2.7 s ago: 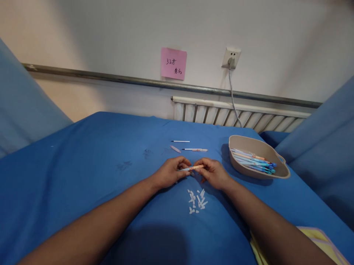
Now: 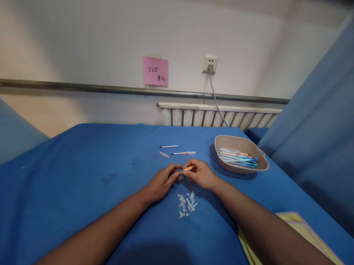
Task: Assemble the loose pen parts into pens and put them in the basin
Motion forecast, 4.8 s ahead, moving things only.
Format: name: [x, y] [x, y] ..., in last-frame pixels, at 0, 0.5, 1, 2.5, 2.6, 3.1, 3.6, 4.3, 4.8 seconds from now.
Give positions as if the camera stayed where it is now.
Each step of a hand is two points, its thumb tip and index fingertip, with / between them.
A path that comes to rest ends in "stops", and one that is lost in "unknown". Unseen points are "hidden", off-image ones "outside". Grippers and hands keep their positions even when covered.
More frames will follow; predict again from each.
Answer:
orange and white pen: [186, 170] [178, 172] [168, 173] [179, 186] [179, 186] [183, 195] [181, 190] [170, 173] [170, 174]
brown pen topper: [193, 183] [193, 183] hidden [190, 183] [190, 183] [188, 181] [189, 179] [185, 187] [189, 184]
left hand: [181, 173]/[184, 169] [176, 173]/[174, 184] [173, 179]/[173, 180] [178, 191]/[178, 193] [179, 193]/[180, 193] [176, 196]/[178, 198] [175, 194]/[182, 191] [180, 181]/[177, 185] [181, 184]/[179, 184]
right hand: [182, 172]/[184, 171] [205, 163]/[205, 167] [198, 187]/[192, 185] [191, 182]/[190, 180] [190, 183]/[189, 181] [188, 185]/[187, 181] [189, 182]/[189, 179] [186, 191]/[186, 186] [191, 183]/[190, 188]

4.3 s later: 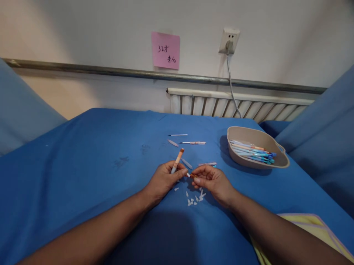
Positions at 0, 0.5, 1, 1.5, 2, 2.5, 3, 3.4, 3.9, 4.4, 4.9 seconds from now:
orange and white pen: [178, 160] [178, 162] [183, 167] [192, 172] [192, 173] [189, 174] [189, 176] [189, 173] [187, 172] [188, 173] [187, 175]
brown pen topper: [193, 176] [197, 174] hidden hidden hidden hidden hidden hidden [206, 164] [206, 166] [205, 168]
small white plastic plug: [188, 175] [189, 177] [197, 171] [205, 166] [203, 167] [201, 169] [200, 169] [200, 169] [199, 167] [200, 168] [200, 171]
left hand: [189, 170]/[185, 173] [189, 172]/[187, 172] [194, 181]/[192, 175] [193, 177]/[194, 185] [192, 177]/[193, 185] [190, 177]/[190, 182] [189, 181]/[191, 183] [189, 177]/[190, 183] [188, 175]/[188, 183] [189, 176]/[189, 182] [189, 178]/[191, 181]
right hand: [194, 180]/[194, 174] [200, 172]/[198, 177] [192, 185]/[188, 183] [209, 164]/[207, 165] [208, 168]/[206, 169] [206, 170]/[204, 172] [202, 173]/[202, 179] [210, 164]/[205, 164] [209, 161]/[207, 164] [208, 162]/[204, 168] [206, 164]/[204, 170]

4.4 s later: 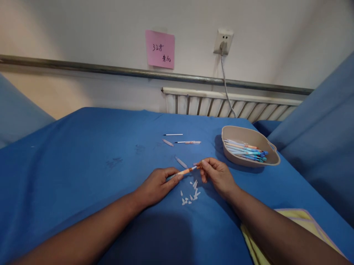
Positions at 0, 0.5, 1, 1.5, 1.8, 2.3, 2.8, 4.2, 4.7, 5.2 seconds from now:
orange and white pen: [182, 173] [181, 175] [183, 175] [188, 175] [185, 167] [168, 160] [196, 150] [252, 139] [256, 140] [264, 141]
brown pen topper: [199, 165] [199, 167] [196, 170] [198, 170] [197, 158] [172, 138] [210, 139] [265, 142] [267, 142] [276, 144]
left hand: [183, 176]/[184, 181] [183, 178]/[185, 181] [184, 178]/[187, 180] [186, 178]/[187, 181] [183, 171]/[183, 177] [171, 159]/[174, 159] [196, 154]/[195, 154] [244, 142]/[241, 141] [250, 142]/[249, 142] [248, 137]/[246, 138]
right hand: [202, 161]/[198, 168] [200, 163]/[199, 169] [198, 165]/[196, 171] [205, 159]/[190, 168] [210, 156]/[195, 165] [201, 164]/[194, 170] [198, 155]/[192, 162] [188, 169]/[181, 165] unknown

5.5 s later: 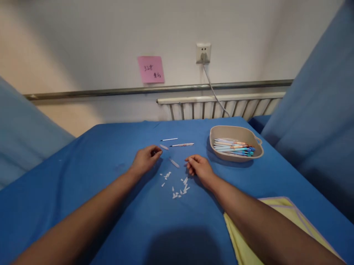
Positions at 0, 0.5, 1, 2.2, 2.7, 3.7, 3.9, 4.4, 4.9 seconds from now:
translucent pink pen grip: [164, 147] [164, 147] [164, 148] [153, 159] [157, 163] [153, 168] [152, 168] [156, 175] [161, 183]
white pen refill: [177, 146] [177, 146] [177, 146] [173, 148] [169, 160] [168, 168] [168, 166] [162, 175] [166, 181]
pink patterned pen barrel: [187, 144] [187, 144] [187, 144] [180, 152] [179, 154] [177, 158] stops
left hand: [164, 152]/[163, 153] [157, 160]/[159, 161] [161, 151]/[165, 145] [153, 161]/[156, 160] [156, 164]/[159, 163] [157, 168]/[161, 167] [158, 169]/[160, 168] [164, 177]/[165, 175] [166, 185]/[170, 187]
right hand: [188, 158]/[186, 161] [183, 160]/[184, 162] [194, 151]/[194, 149] [176, 151]/[178, 151] [173, 161]/[174, 162] [173, 167]/[173, 168] [172, 167]/[173, 169] [164, 167]/[166, 169] [164, 160]/[161, 168]

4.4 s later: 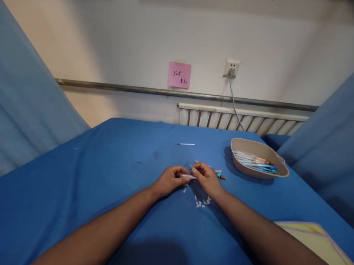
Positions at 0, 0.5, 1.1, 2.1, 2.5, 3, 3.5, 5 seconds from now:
translucent pink pen grip: [183, 176] [190, 185] [188, 165] [184, 166] [181, 161] [180, 160] [177, 165] [181, 163]
white pen refill: [190, 177] [196, 183] [191, 160] [188, 160] [183, 156] [182, 155] [181, 156] [187, 160]
left hand: [192, 179]/[191, 178] [196, 188]/[198, 191] [190, 169]/[190, 170] [188, 167]/[189, 168] [184, 162]/[185, 162] [183, 162]/[183, 161] [181, 161]/[185, 161] [186, 165]/[187, 164]
right hand: [193, 169]/[192, 172] [197, 162]/[189, 169] [223, 163]/[223, 165] [209, 184]/[209, 178] [210, 172]/[208, 170] [208, 163]/[208, 160] [205, 163]/[204, 162] [203, 155]/[204, 158]

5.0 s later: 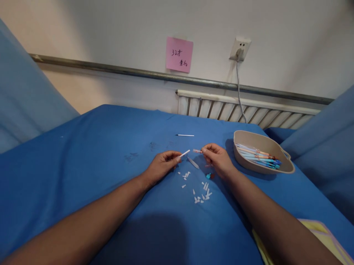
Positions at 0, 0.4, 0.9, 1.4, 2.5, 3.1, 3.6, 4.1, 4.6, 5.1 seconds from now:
translucent pink pen grip: [178, 158] [176, 164] [176, 164] [176, 165] stops
white pen refill: [184, 154] [187, 160] [187, 160] [187, 160] hidden hidden hidden hidden hidden hidden
pink patterned pen barrel: [199, 151] [201, 156] [201, 155] [200, 157] [192, 165] [189, 167] [188, 168] [188, 169] [190, 168] [192, 168]
left hand: [184, 159]/[185, 158] [185, 165]/[189, 163] [183, 165]/[188, 162] [183, 166]/[187, 162] [186, 168]/[189, 167] [186, 169]/[189, 168] [186, 171]/[188, 167] [187, 171]/[188, 166] [186, 170]/[188, 163] [186, 169]/[187, 162]
right hand: [203, 150]/[203, 152] [199, 155]/[200, 157] [203, 153]/[203, 155] [201, 154]/[201, 157] [193, 168]/[193, 166] [192, 169]/[192, 169] [191, 170]/[191, 172] [190, 171]/[189, 171] [191, 171]/[188, 169] [189, 172]/[190, 168]

